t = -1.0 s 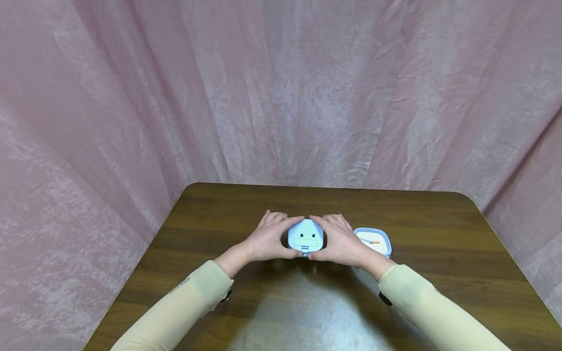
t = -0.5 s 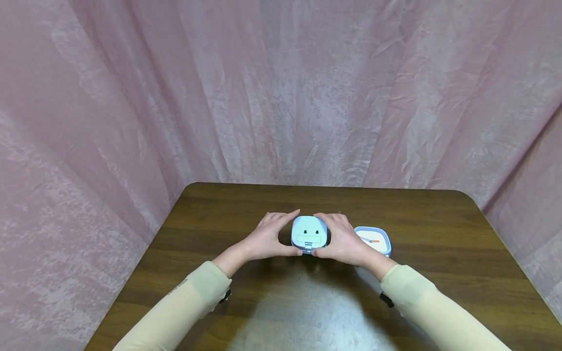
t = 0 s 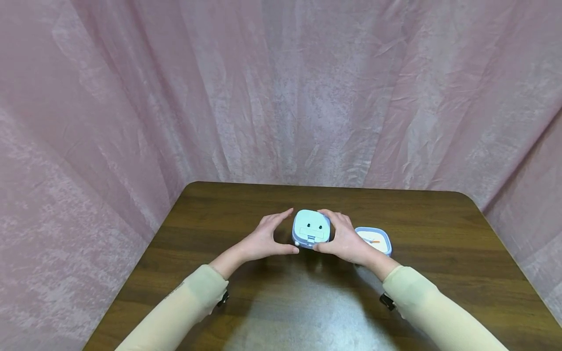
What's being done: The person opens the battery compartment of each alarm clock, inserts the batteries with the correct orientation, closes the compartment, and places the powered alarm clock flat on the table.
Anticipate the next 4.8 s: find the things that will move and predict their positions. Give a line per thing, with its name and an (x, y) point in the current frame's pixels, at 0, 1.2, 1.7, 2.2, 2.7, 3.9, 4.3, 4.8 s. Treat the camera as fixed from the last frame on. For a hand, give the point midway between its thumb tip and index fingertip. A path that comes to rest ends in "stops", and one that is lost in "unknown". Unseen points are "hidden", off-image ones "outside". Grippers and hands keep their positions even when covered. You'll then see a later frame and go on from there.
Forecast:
right hand: (313, 229) (311, 222) (309, 223) (308, 224) (308, 223) (302, 222) (301, 223) (303, 228)

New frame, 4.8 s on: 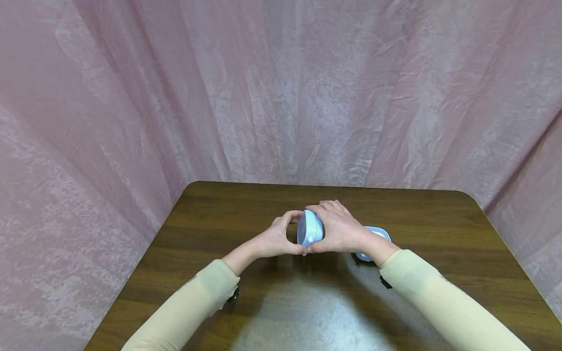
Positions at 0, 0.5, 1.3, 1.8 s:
left hand: (302, 231) (299, 224) (298, 220) unknown
right hand: (304, 228) (307, 222) (310, 215) unknown

